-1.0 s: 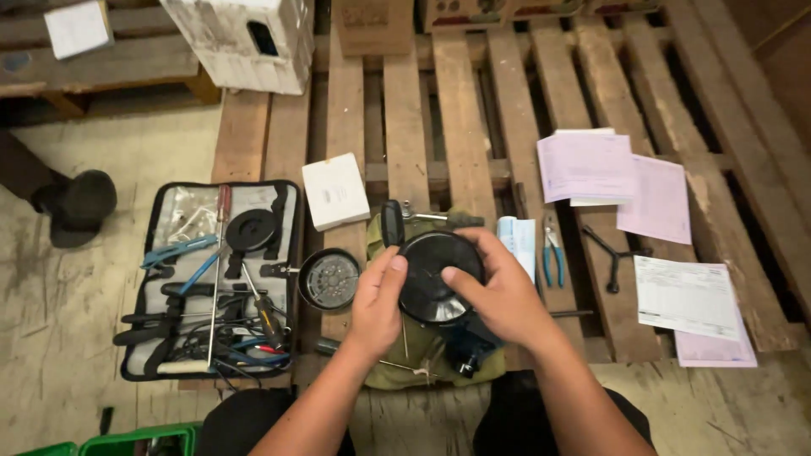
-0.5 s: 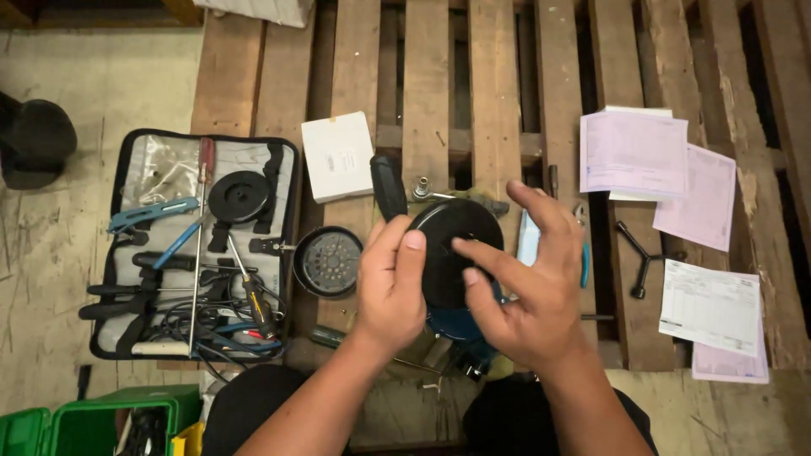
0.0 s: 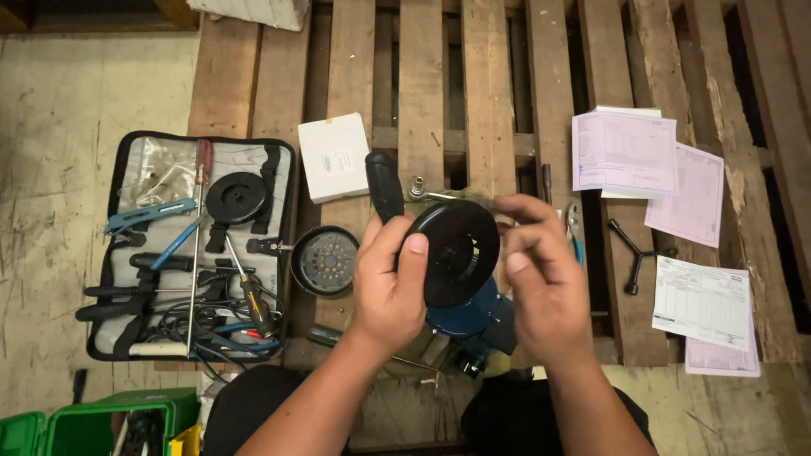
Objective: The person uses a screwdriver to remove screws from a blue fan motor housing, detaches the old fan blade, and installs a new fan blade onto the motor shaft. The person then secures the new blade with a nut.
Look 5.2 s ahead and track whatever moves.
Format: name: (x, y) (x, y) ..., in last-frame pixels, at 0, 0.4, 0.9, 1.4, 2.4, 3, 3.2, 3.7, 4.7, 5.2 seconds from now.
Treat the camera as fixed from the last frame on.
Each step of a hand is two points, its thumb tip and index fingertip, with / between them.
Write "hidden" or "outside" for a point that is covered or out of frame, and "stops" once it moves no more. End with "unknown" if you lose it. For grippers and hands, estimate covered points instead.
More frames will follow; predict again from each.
black round plastic fan blade: (451, 252) (454, 252) (457, 252) (490, 226) (465, 232) (492, 251) (513, 254) (481, 300) (466, 293) (465, 294)
black-handled screwdriver: (387, 195) (396, 197) (399, 195) (377, 183) (398, 179) (440, 222) (481, 249) (427, 224) stops
left hand: (409, 235)/(435, 246) (420, 238)/(437, 251) (417, 231)/(432, 246) (437, 230)/(428, 215) (454, 236)/(443, 211) (494, 283)/(487, 240) (505, 312)/(515, 269) (456, 281)/(446, 273) (443, 275)/(430, 272) (452, 278)/(435, 270)
right hand: (511, 257)/(505, 270) (445, 268)/(448, 258) (565, 231)/(539, 249) (506, 256)/(521, 228) (530, 237)/(536, 203) (516, 250)/(503, 234) (512, 254)/(513, 231) (479, 301)/(479, 269) (471, 291)/(480, 264) (473, 290)/(488, 257)

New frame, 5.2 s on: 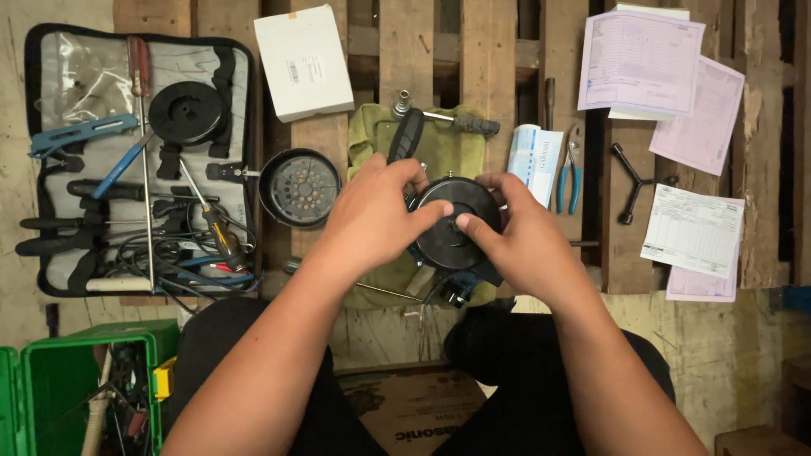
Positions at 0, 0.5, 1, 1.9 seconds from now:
left hand: (439, 206)/(420, 197) (429, 223)/(415, 202) (436, 214)/(414, 203) (445, 223)/(412, 210)

